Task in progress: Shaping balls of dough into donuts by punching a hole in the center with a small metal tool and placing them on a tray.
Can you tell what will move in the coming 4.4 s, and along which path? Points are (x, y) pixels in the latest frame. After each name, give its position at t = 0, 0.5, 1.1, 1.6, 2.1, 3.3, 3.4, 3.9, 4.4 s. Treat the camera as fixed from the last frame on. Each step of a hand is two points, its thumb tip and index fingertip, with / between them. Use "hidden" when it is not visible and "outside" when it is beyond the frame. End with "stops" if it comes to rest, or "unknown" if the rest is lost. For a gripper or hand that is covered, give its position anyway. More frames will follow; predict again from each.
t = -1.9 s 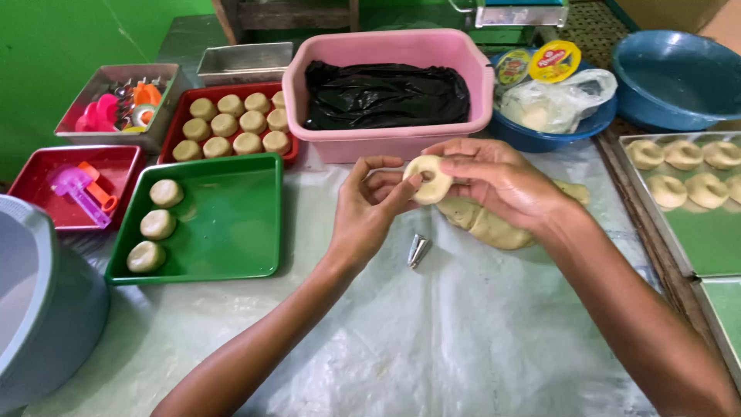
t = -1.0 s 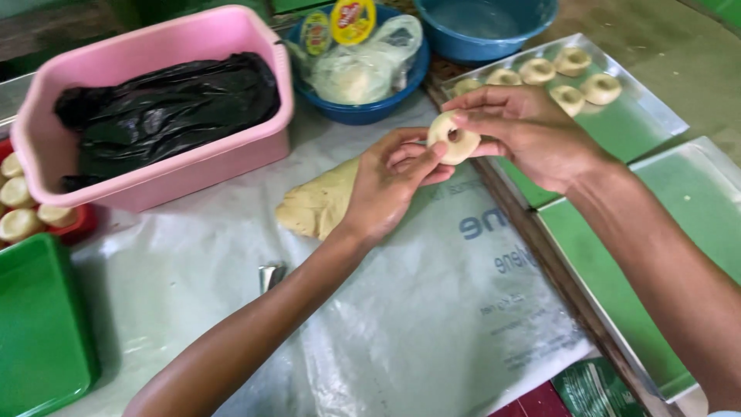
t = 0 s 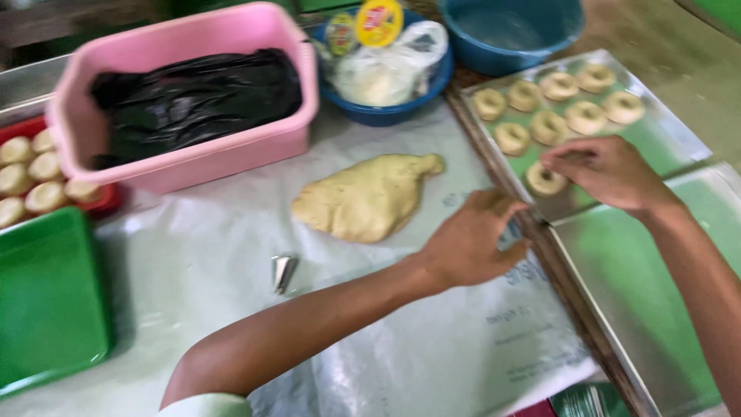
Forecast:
round piece of donut dough: outside outside outside outside outside outside outside outside (217, 268)
left hand: (520, 248)/(523, 208) (404, 297)/(409, 246) (188, 380)/(194, 329) (116, 336)/(106, 321) (123, 329)/(94, 285) (114, 342)/(86, 298) (125, 336)/(95, 296) (149, 320)/(117, 294) (168, 299)/(177, 278)
right hand: (549, 169)/(546, 163) (529, 164)/(526, 157) (290, 244)/(283, 220) outside outside outside outside outside (189, 291)/(177, 251)

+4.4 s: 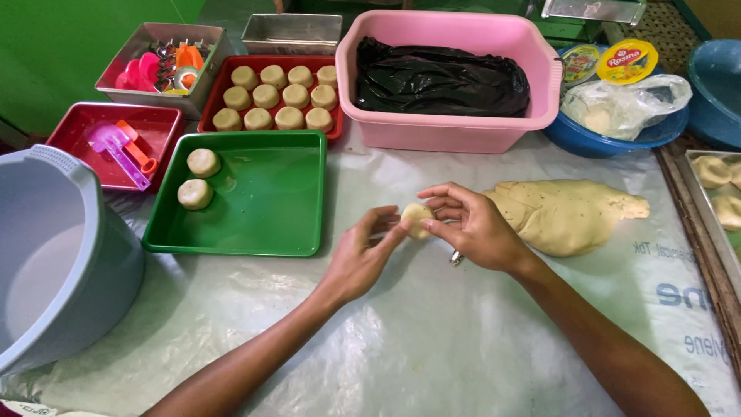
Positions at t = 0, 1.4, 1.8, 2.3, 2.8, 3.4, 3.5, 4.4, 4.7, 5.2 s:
metal cone piping tip: (457, 256) (460, 237) (463, 224) (440, 212) (445, 217) (442, 213) (442, 212) (435, 208) (432, 208) (430, 215)
left hand: (409, 227)/(396, 214) (431, 248)/(425, 211) (431, 248)/(414, 210) (430, 248)/(414, 218) (429, 246)/(414, 216) (430, 246)/(414, 215) (431, 248)/(413, 213) (433, 243)/(410, 219) (434, 244)/(407, 222) (433, 245)/(405, 224)
right hand: (423, 227)/(418, 192) (474, 251)/(473, 233) (473, 234)/(466, 213) (449, 222)/(440, 204) (456, 226)/(446, 213) (457, 222)/(446, 210) (456, 219)/(445, 207) (448, 217)/(434, 200) (441, 217)/(426, 198) (442, 223)/(427, 210)

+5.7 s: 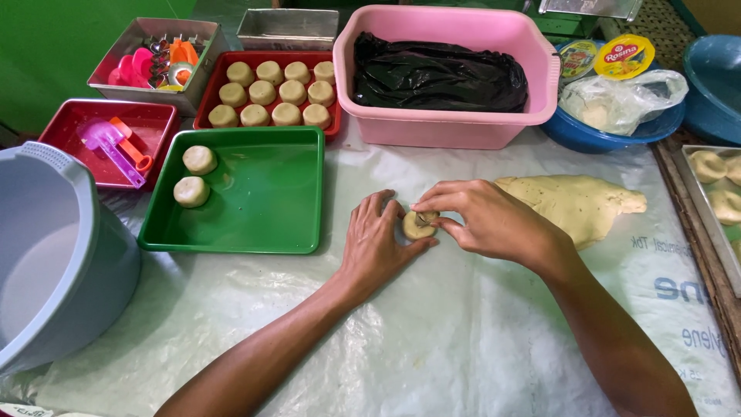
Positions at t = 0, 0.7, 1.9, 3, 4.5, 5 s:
left hand: (429, 243)/(402, 221) (428, 243)/(402, 221) (431, 243)/(402, 221) (432, 243)/(403, 220) (431, 247)/(414, 211) (428, 247)/(413, 213)
right hand: (438, 224)/(422, 219) (440, 220)/(421, 222) (434, 227)/(426, 222) (430, 226)/(437, 227) (418, 222)/(431, 216) (421, 227)/(429, 219)

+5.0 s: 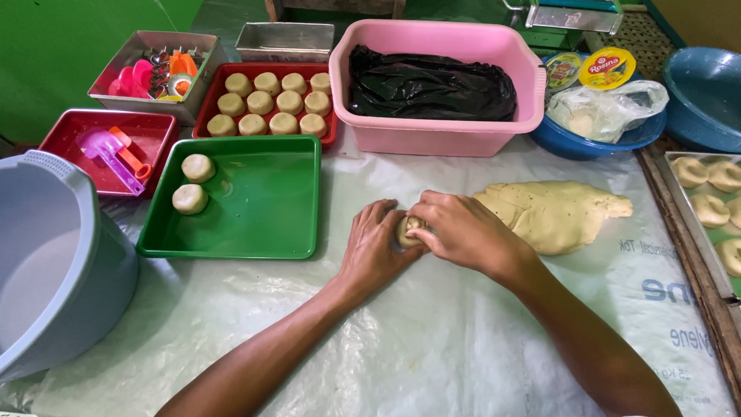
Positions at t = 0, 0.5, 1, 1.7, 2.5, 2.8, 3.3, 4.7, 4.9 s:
metal cone piping tip: (415, 224) (410, 227) (414, 224) (414, 227) (416, 224) (413, 225) (412, 228) (455, 232) (459, 230)
left hand: (422, 252)/(407, 218) (422, 253)/(406, 219) (423, 254)/(403, 222) (424, 254)/(406, 221) (421, 254)/(406, 220) (421, 254)/(405, 220) (422, 253)/(405, 221) (425, 246)/(428, 224) (424, 249)/(428, 223)
right hand: (415, 231)/(423, 224) (418, 236)/(422, 231) (417, 236)/(415, 227) (415, 233)/(418, 226) (414, 233)/(421, 221) (418, 235)/(422, 226) (413, 237)/(419, 233) (457, 229)/(459, 227) (458, 229)/(460, 227)

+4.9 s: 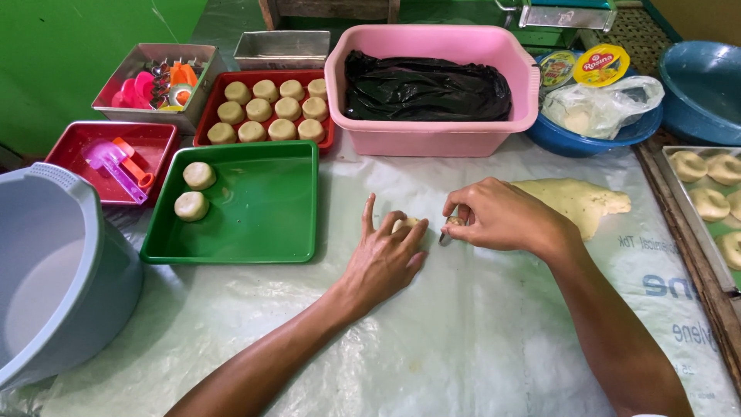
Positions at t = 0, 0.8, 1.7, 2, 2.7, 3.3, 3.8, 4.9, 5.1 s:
round piece of donut dough: (405, 227) (405, 225) (410, 228) (412, 230) (416, 230) (421, 226) (421, 220) (400, 220) (405, 223)
metal cone piping tip: (449, 229) (447, 231) (435, 237) stops
left hand: (421, 250)/(425, 224) (424, 250)/(422, 222) (445, 267)/(418, 210) (412, 240)/(398, 221) (413, 237)/(402, 206) (409, 227)/(395, 201) (410, 231)/(394, 199) (384, 211)/(406, 226) (386, 209)/(410, 219)
right hand: (453, 229)/(455, 226) (451, 226)/(457, 227) (439, 217)/(438, 213) (422, 229)/(420, 228) (426, 239)/(423, 232) (424, 226)/(416, 213) (426, 208)/(414, 202) (409, 241)/(397, 203) (408, 228)/(400, 201)

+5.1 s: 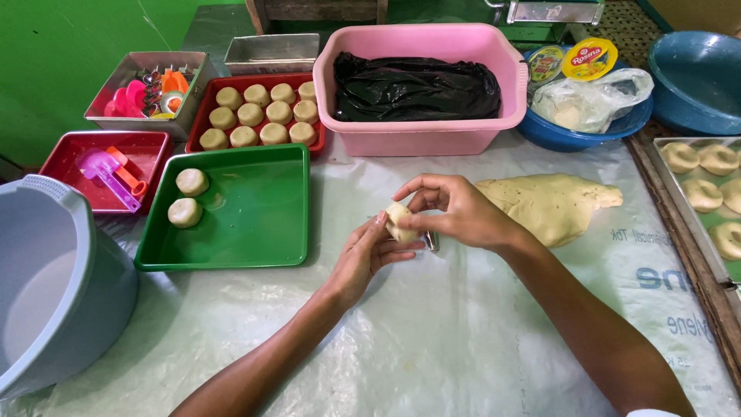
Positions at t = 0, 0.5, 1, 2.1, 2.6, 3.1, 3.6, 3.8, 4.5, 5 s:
round piece of donut dough: (401, 222) (396, 213) (399, 214) (404, 211) (452, 182) outside outside outside outside outside
left hand: (380, 209)/(405, 218) (383, 216)/(399, 223) (385, 214)/(398, 220) (399, 224)/(394, 209) (452, 197)/(445, 181) (687, 279)/(714, 259) outside outside outside (598, 335)/(616, 289)
right hand: (403, 227)/(395, 200) (408, 232)/(392, 189) (410, 202)/(397, 188) (406, 208)/(400, 191) (482, 181)/(475, 167) outside outside outside outside outside

